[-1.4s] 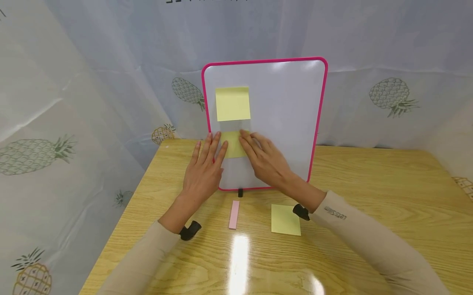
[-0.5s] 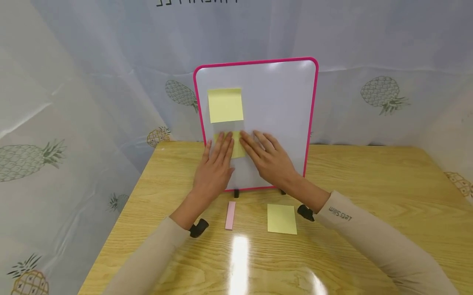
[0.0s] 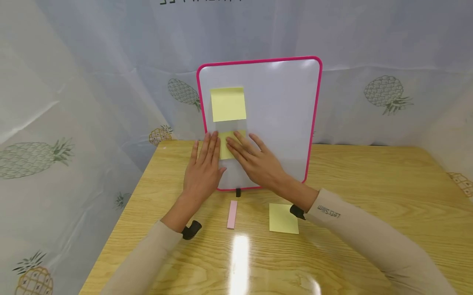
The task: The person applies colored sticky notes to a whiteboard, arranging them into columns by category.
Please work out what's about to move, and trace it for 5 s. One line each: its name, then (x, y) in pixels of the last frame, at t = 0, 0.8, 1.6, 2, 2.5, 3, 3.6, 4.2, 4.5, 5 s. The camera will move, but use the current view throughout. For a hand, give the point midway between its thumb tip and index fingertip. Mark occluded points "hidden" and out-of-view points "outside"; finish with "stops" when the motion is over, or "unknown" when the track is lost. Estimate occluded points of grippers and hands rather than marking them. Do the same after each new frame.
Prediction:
left hand: (221, 153) (235, 158) unknown
right hand: (235, 151) (251, 151) (247, 153) (234, 149) (246, 149) (243, 149) (246, 147) (251, 158) (242, 187) (234, 215)

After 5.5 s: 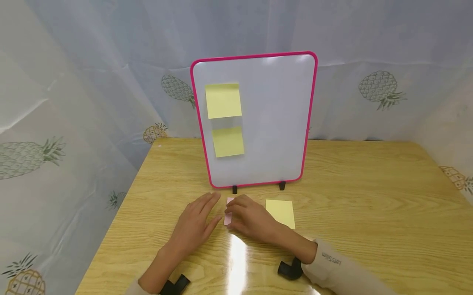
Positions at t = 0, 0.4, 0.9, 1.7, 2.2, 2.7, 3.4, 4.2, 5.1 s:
narrow pink sticky note: (228, 211) (228, 211) (228, 211) (228, 210) (228, 206) (229, 202) (231, 194) (236, 189) (269, 150)
left hand: (219, 207) (216, 217) (215, 224) (221, 232) (227, 234) stops
right hand: (226, 223) (226, 226) (226, 225) (228, 215) (230, 212) (229, 200) (233, 189) (241, 181) (275, 155)

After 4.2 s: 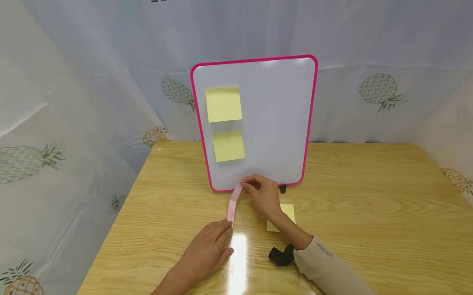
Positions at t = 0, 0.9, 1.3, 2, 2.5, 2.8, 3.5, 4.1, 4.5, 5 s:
narrow pink sticky note: (236, 193) (269, 153) (276, 135) (273, 110) (273, 103) (272, 103) stops
left hand: (231, 242) (230, 239) (234, 219) (243, 167) (252, 134) (258, 119) (260, 110) stops
right hand: (241, 184) (275, 158) (283, 142) (278, 120) (278, 113) (277, 114) (275, 113) (274, 114) (274, 115) (271, 118)

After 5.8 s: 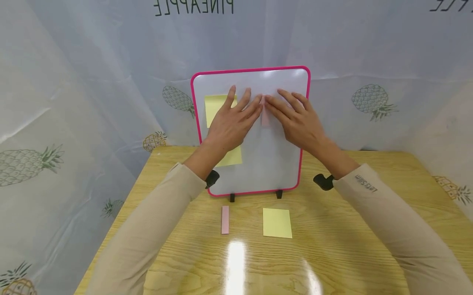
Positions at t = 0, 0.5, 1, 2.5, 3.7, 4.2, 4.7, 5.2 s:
right hand: (275, 108) (279, 107) (275, 107) (280, 109) (281, 109) (284, 116) (277, 141) (267, 165)

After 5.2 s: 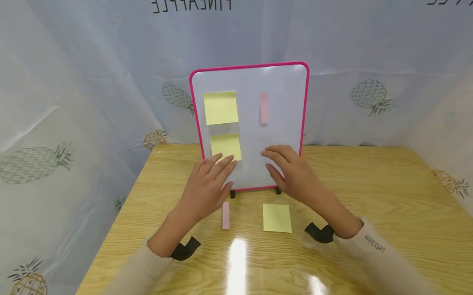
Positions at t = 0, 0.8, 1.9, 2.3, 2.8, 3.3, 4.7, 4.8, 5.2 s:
narrow pink sticky note: (225, 216) (225, 216) (225, 216) (225, 216) (224, 214) (224, 210) (228, 197) stops
left hand: (233, 174) (223, 203) (215, 219) (214, 229) (214, 237) (220, 240) stops
right hand: (266, 161) (241, 203) (224, 229) (224, 228) (224, 222) (225, 218) (230, 194) stops

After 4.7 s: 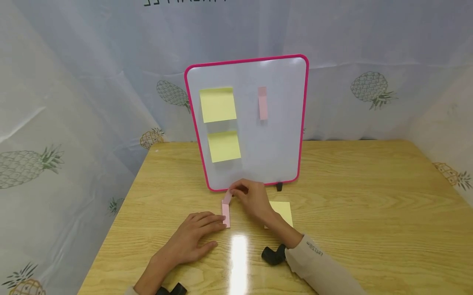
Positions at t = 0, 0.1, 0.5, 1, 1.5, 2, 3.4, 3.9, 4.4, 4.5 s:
narrow pink sticky note: (228, 197) (228, 197) (229, 195) (234, 184) (251, 174) (262, 158) (264, 140) stops
left hand: (221, 239) (221, 239) (221, 239) (220, 239) (220, 239) (221, 230) (245, 167) (249, 154) (252, 149) (253, 148)
right hand: (230, 193) (230, 191) (231, 189) (237, 181) (256, 180) (269, 168) (268, 149) stops

